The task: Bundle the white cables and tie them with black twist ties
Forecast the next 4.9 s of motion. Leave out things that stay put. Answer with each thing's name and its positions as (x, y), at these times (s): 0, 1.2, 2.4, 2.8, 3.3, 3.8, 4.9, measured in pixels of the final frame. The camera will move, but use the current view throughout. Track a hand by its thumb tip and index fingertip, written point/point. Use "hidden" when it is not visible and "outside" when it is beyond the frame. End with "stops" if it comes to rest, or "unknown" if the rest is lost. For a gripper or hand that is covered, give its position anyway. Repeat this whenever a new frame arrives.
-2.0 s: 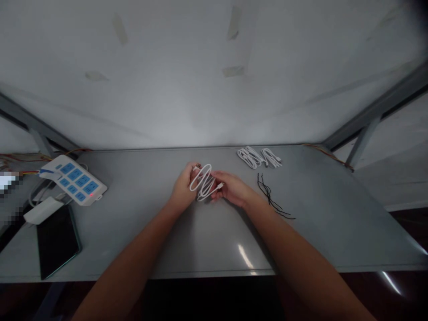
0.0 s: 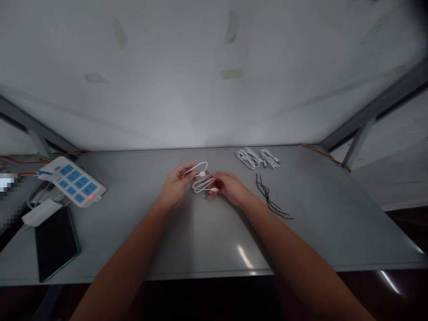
left hand: (197, 171)/(196, 165) (199, 171)/(199, 165) (199, 171)/(201, 173) (201, 171)/(205, 180) (205, 173)/(207, 179) (208, 182)/(213, 174) (201, 176)/(205, 173)
right hand: (210, 175)/(207, 181) (213, 171)/(213, 172) (209, 180)/(210, 168) (212, 173)/(211, 169) (212, 175)/(213, 166) (212, 170)/(210, 174) (266, 190)/(271, 192)

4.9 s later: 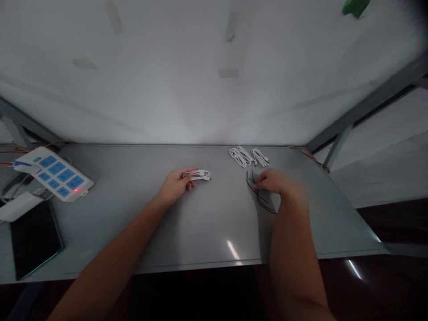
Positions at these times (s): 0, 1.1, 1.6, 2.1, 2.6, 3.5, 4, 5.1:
white cable: (198, 176) (202, 172) (193, 169) (198, 176) stops
black twist tie: (255, 185) (196, 174) (196, 178) (197, 178) (196, 178) (201, 176) (201, 175) (206, 177)
left hand: (195, 173)/(198, 170) (196, 170)/(199, 160) (190, 165)/(192, 163) (193, 173)/(200, 169) (194, 177)/(202, 174) (197, 177)/(202, 176) (200, 170)/(197, 174) (203, 178)/(203, 172)
right hand: (256, 188)/(260, 190) (205, 176)/(209, 173) (194, 186)/(196, 192) (203, 182)/(198, 185) (202, 184)/(193, 187) (204, 176)/(203, 179) (204, 171)/(207, 173) (205, 179)/(202, 181)

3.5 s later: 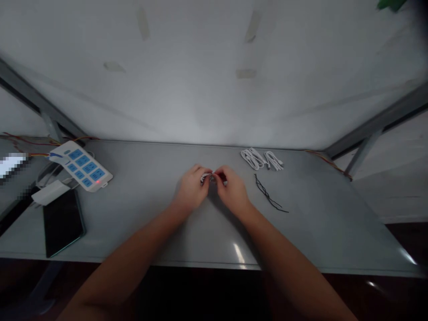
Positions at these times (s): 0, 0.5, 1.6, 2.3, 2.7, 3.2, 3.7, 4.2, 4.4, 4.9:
left hand: (208, 176)/(213, 175) (212, 169)/(208, 173) (215, 177)/(215, 171) (216, 179)/(216, 175) (216, 178)/(215, 176) (214, 184)/(216, 180) (209, 168)/(216, 183) (209, 182)/(215, 183) (207, 175)/(213, 173) (215, 180)/(214, 174)

